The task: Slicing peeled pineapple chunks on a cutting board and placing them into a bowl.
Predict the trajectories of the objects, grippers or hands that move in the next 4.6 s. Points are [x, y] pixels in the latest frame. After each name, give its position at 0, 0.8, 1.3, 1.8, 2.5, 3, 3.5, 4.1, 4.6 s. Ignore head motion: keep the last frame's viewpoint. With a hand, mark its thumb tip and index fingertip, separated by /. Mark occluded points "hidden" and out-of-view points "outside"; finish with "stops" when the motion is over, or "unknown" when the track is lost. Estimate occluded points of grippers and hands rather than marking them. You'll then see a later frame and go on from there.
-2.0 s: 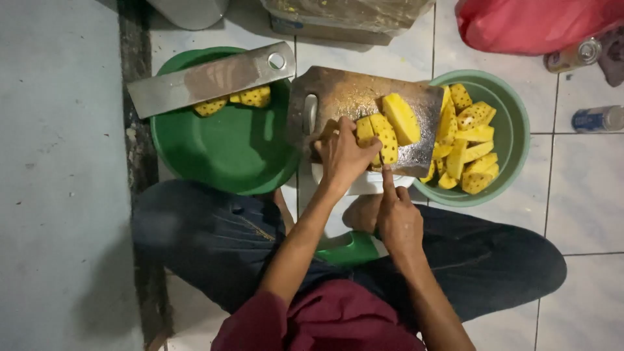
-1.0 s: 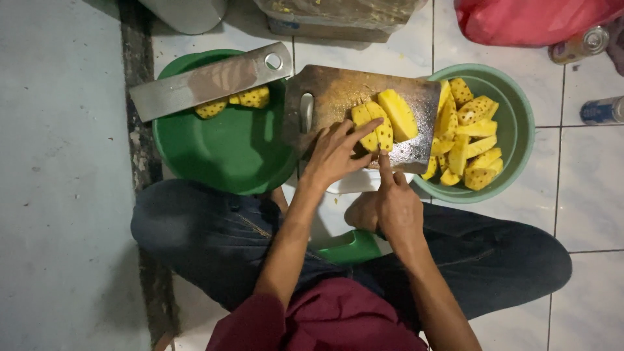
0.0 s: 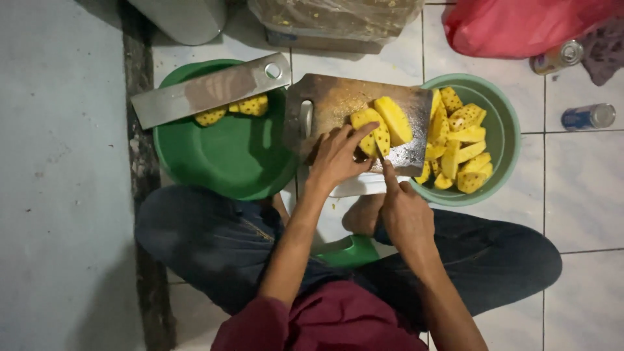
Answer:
knife with pink handle: [382, 159] [385, 165] [384, 163] [379, 147] [379, 153] [383, 154] [383, 158] [386, 183] [417, 206]
left hand: [371, 162]/[379, 123] [375, 167]/[365, 125] [377, 165]/[364, 127] [377, 162]/[360, 124] [377, 162]/[364, 124] [375, 165]/[363, 123] [378, 164]/[366, 123] [378, 160]/[359, 122] [377, 161]/[358, 122]
right hand: [394, 201]/[388, 163] [397, 201]/[389, 169] [395, 200]/[388, 170] [395, 195]/[388, 166] [390, 186]/[382, 151] [395, 187]/[386, 152] [395, 194]/[386, 156] [405, 232]/[403, 201] [437, 258]/[435, 227]

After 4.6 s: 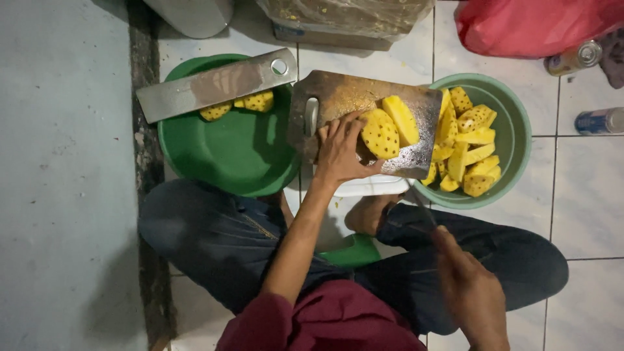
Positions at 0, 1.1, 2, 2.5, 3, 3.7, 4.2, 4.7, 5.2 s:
knife with pink handle: [423, 209] [386, 161] [416, 189] [424, 178] [435, 164] [469, 197] [498, 196] [484, 174] [472, 170]
smooth pineapple wedge: [402, 119] [402, 119] [402, 119] [402, 119] [402, 119] [435, 115] hidden hidden hidden
speckled pineapple piece: [380, 134] [380, 134] [382, 137] [375, 136] [377, 137] [413, 123] hidden hidden hidden
small pineapple wedge: hidden hidden [354, 122] [360, 112] [359, 117] [414, 104] hidden hidden hidden
left hand: [384, 162]/[365, 123] [386, 165]/[366, 124] [354, 141]/[338, 116] [387, 159]/[352, 127] [379, 149]/[348, 115] [417, 137]/[400, 101] [383, 127]/[382, 111] [264, 116]/[245, 111] [252, 105]/[241, 102]
right hand: [442, 262]/[441, 231] [397, 201]/[390, 165] [425, 229]/[429, 200] [432, 225]/[439, 200] [441, 203]/[445, 182] [468, 232]/[474, 212] [492, 233]/[498, 212] [478, 214]/[483, 197] [468, 209]/[473, 191]

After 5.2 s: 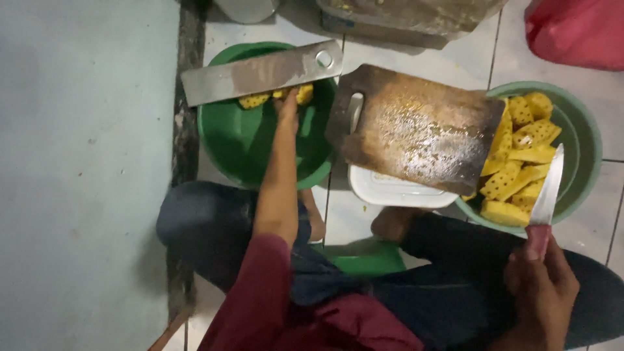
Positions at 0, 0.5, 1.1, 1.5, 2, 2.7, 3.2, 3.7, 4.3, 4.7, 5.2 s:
knife with pink handle: [545, 205] [532, 213] [532, 208] [540, 211] [523, 201] [492, 202] [445, 247] [445, 250] [497, 190] [462, 155] [459, 205]
large pineapple chunk with brown blemish: [296, 95] [298, 97] [277, 131] [279, 143] [326, 193] [425, 203] [455, 243] [436, 239] [434, 201] [452, 208] [451, 211]
left hand: [295, 91]/[283, 86] [284, 79]/[268, 92] [293, 119]/[261, 140] [285, 131]/[263, 130] [288, 145]/[327, 132] [363, 148]/[399, 131] [375, 175]/[417, 155] [372, 171]/[417, 154] [402, 154]/[416, 148] [423, 156]/[407, 159] [411, 199]/[410, 139]
right hand: [531, 250]/[540, 229] [521, 263]/[525, 242] [517, 259]/[520, 234] [530, 258]/[532, 235] [516, 254]/[523, 223] [485, 249]/[497, 225] [464, 311]/[469, 280] [467, 314]/[472, 282] [464, 240]/[484, 212] [428, 201]/[460, 175] [460, 242]/[460, 214]

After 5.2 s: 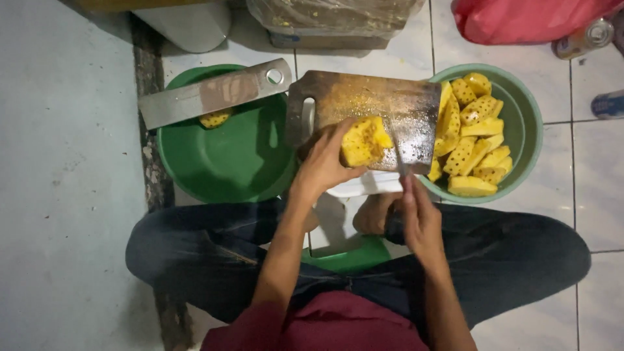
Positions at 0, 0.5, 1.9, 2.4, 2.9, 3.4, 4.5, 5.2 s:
knife with pink handle: [401, 164] [383, 197] [382, 194] [373, 172] [392, 176] [389, 164] [380, 145] [375, 161]
right hand: [407, 195]/[405, 173] [397, 239]/[396, 209] [400, 245]/[396, 211] [387, 213]/[380, 181] [407, 221]/[408, 189] [406, 203]/[401, 176] [395, 176]/[389, 154] [382, 191]/[379, 168]

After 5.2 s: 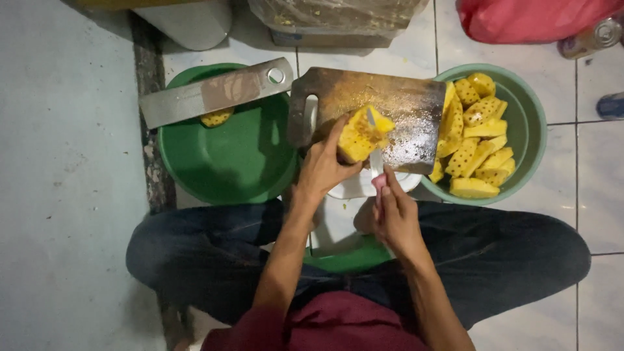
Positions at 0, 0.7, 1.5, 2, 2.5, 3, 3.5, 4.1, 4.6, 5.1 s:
knife with pink handle: [376, 161] [381, 162] [379, 168] [377, 155] [411, 157] [409, 157] [421, 121] [414, 157] [415, 165] [426, 164]
large pineapple chunk with brown blemish: [364, 134] [366, 128] [366, 130] [366, 131] [366, 133] [360, 124] [361, 123] [357, 120] stops
left hand: [360, 162]/[345, 117] [369, 157]/[345, 116] [368, 162]/[345, 117] [359, 163]/[348, 117] [363, 164]/[351, 114] [356, 162]/[332, 113] [353, 150]/[337, 109] [370, 145]/[322, 101] [349, 127]/[317, 94] [382, 151]/[321, 90]
right hand: [384, 192]/[381, 168] [394, 186]/[388, 161] [391, 195]/[385, 173] [396, 178]/[389, 154] [426, 187]/[421, 164] [419, 196]/[419, 169] [431, 161]/[428, 146] [427, 193]/[426, 176] [428, 200]/[425, 181] [436, 203]/[436, 183]

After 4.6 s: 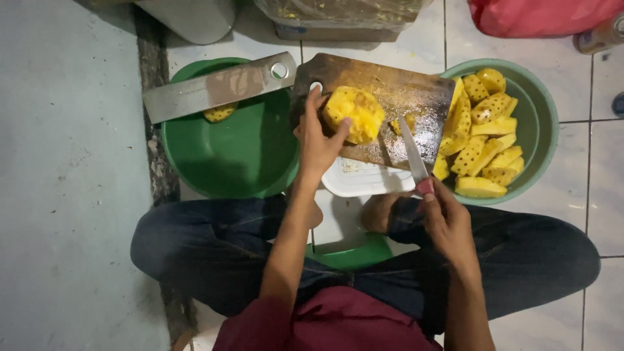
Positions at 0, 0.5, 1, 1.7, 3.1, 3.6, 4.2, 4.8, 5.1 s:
knife with pink handle: [415, 161] [427, 161] [419, 153] [407, 138] [386, 138] stops
large pineapple chunk with brown blemish: [353, 115] [356, 117] [360, 114] [361, 113] [366, 111] [365, 115] [368, 112] stops
left hand: [349, 122]/[318, 88] [382, 146]/[322, 84] [351, 143]/[326, 85] [340, 121]/[335, 96] [344, 119]/[339, 102] [355, 142]/[339, 110] [361, 141]/[343, 112] [368, 139]/[346, 111] [368, 139]/[343, 111]
right hand: [428, 196]/[426, 178] [437, 199]/[437, 180] [431, 189]/[427, 173] [426, 165]/[428, 167] [390, 160]/[387, 169] [389, 161]/[387, 171] [399, 162]/[396, 170] [394, 155]/[393, 165] [396, 151]/[395, 166]

